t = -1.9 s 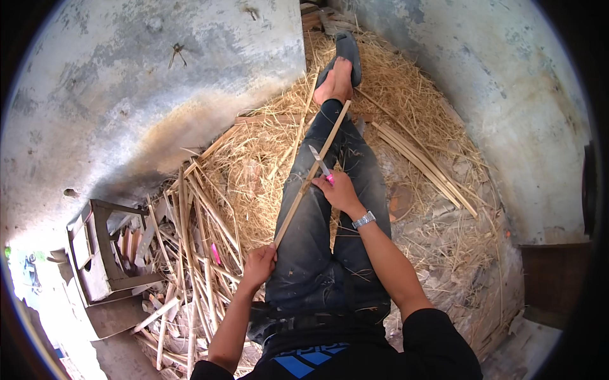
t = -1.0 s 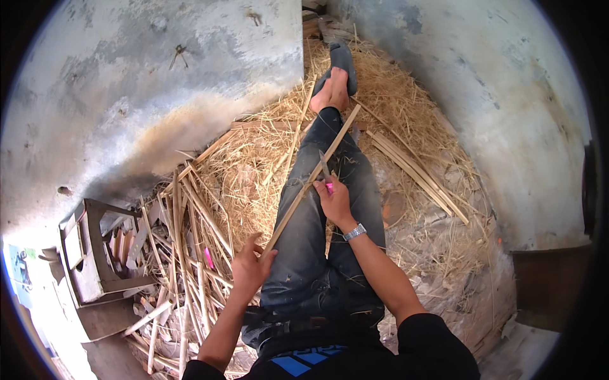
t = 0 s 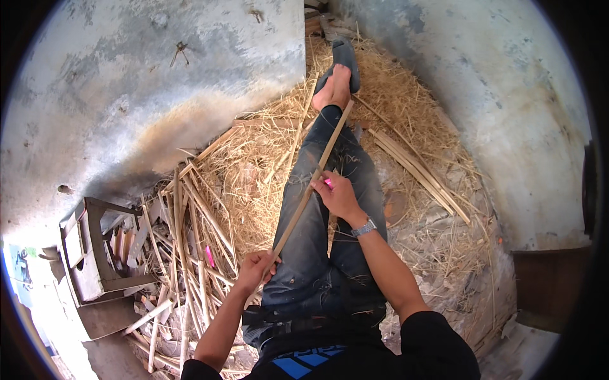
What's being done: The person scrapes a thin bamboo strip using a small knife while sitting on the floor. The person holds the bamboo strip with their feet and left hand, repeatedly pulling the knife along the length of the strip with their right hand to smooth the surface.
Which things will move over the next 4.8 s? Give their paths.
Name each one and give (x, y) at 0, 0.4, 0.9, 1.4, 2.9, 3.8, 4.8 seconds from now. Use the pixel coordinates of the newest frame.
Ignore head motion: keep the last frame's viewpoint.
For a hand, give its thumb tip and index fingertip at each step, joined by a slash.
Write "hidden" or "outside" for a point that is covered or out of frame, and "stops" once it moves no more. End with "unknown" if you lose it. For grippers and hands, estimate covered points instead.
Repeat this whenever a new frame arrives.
thin bamboo strip: (311, 187) (321, 183) (318, 176) (311, 176) (311, 172) (312, 174) (305, 174)
small knife with pink handle: (325, 179) (334, 166) (334, 161) (318, 192) (318, 185) (331, 175) (327, 163)
left hand: (270, 248)/(279, 261) (267, 253)/(262, 258) (274, 253)/(269, 253) (274, 249)/(271, 251) (278, 245)/(276, 245) (273, 247)/(274, 247) (270, 247)/(270, 251)
right hand: (315, 181)/(319, 180) (321, 176)/(326, 180) (320, 170)/(327, 174) (318, 192)/(323, 204) (316, 176)/(322, 189) (317, 177)/(323, 174) (314, 175)/(316, 173)

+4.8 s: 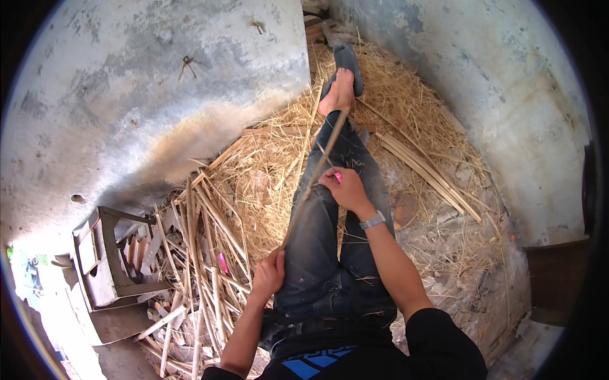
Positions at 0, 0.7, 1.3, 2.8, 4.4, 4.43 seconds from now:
thin bamboo strip: (313, 180) (312, 179) (312, 176) (297, 208) (317, 174) (317, 174)
small knife with pink handle: (333, 168) (317, 192) (320, 175) (336, 151) (331, 188) (332, 187)
left hand: (281, 252)/(281, 256) (282, 252)/(281, 258) (282, 249)/(281, 258) (255, 278)/(254, 287) (285, 242)/(282, 259) (285, 243)/(282, 258)
right hand: (321, 180)/(323, 178) (312, 199)/(317, 196) (312, 183)/(320, 175) (339, 149)/(343, 162) (330, 181)/(340, 201) (331, 180)/(340, 200)

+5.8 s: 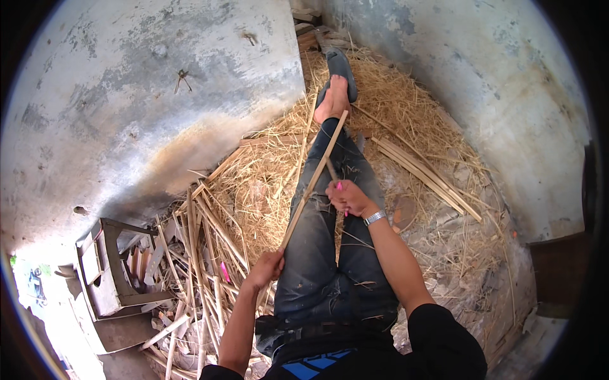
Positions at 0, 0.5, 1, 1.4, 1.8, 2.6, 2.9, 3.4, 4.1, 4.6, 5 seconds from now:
thin bamboo strip: (312, 182) (300, 213) (299, 214) (301, 212) (302, 210) (315, 185) (314, 185) (312, 182) (322, 194) (314, 188) (312, 191)
small knife with pink handle: (336, 180) (341, 162) (335, 157) (330, 168) (325, 174) (321, 195) (336, 197) (328, 182) (320, 198) (315, 201) (339, 162)
left hand: (280, 250)/(278, 268) (259, 285)/(259, 292) (257, 284)/(256, 293) (263, 282)/(260, 293) (265, 280)/(262, 292) (282, 247)/(280, 261) (280, 250)/(277, 265) (274, 254)/(268, 263) (278, 259)/(274, 276) (274, 255)/(269, 273) (274, 261)/(271, 282)
right hand: (325, 189)/(327, 195) (343, 159)/(345, 174) (336, 152)/(339, 165) (331, 164)/(336, 180) (327, 171)/(333, 188) (325, 188)/(336, 208) (333, 182)/(337, 203) (317, 194)/(320, 194) (319, 206)/(321, 203) (313, 212)/(315, 215) (321, 176)/(337, 169)

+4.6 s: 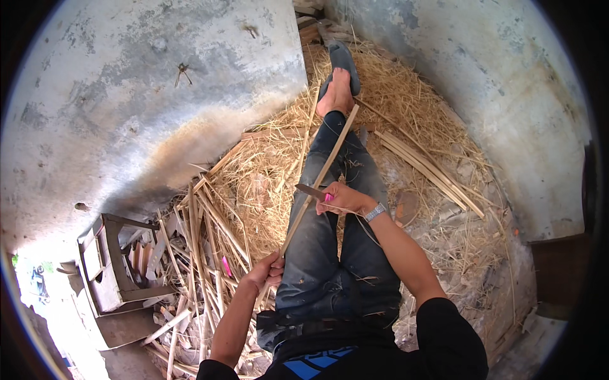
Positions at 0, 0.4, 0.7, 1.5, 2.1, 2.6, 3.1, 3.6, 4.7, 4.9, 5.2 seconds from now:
thin bamboo strip: (319, 181) (317, 184) (311, 196) (310, 201) (301, 209) (300, 211) (299, 211) (308, 199) (308, 200) (301, 212) (298, 212)
small knife with pink handle: (320, 195) (345, 156) (348, 146) (331, 170) (321, 187) (321, 196) (323, 184) (312, 204) (317, 199) (339, 155) (334, 154)
left hand: (277, 249)/(272, 267) (277, 255)/(274, 275) (272, 265)/(272, 286) (267, 270)/(263, 288) (258, 278)/(257, 296) (261, 282)/(259, 293) (262, 283)/(260, 294) (271, 270)/(268, 284) (273, 272)/(271, 287) (264, 282)/(261, 297) (262, 285)/(260, 301)
right hand: (318, 206)/(319, 209) (326, 170)/(342, 163) (329, 154)/(350, 145) (329, 172)/(342, 179) (324, 180)/(339, 187) (321, 193)/(338, 199) (328, 177)/(341, 186) (308, 201)/(326, 208) (315, 192)/(335, 201) (338, 157)/(353, 172) (335, 156)/(348, 172)

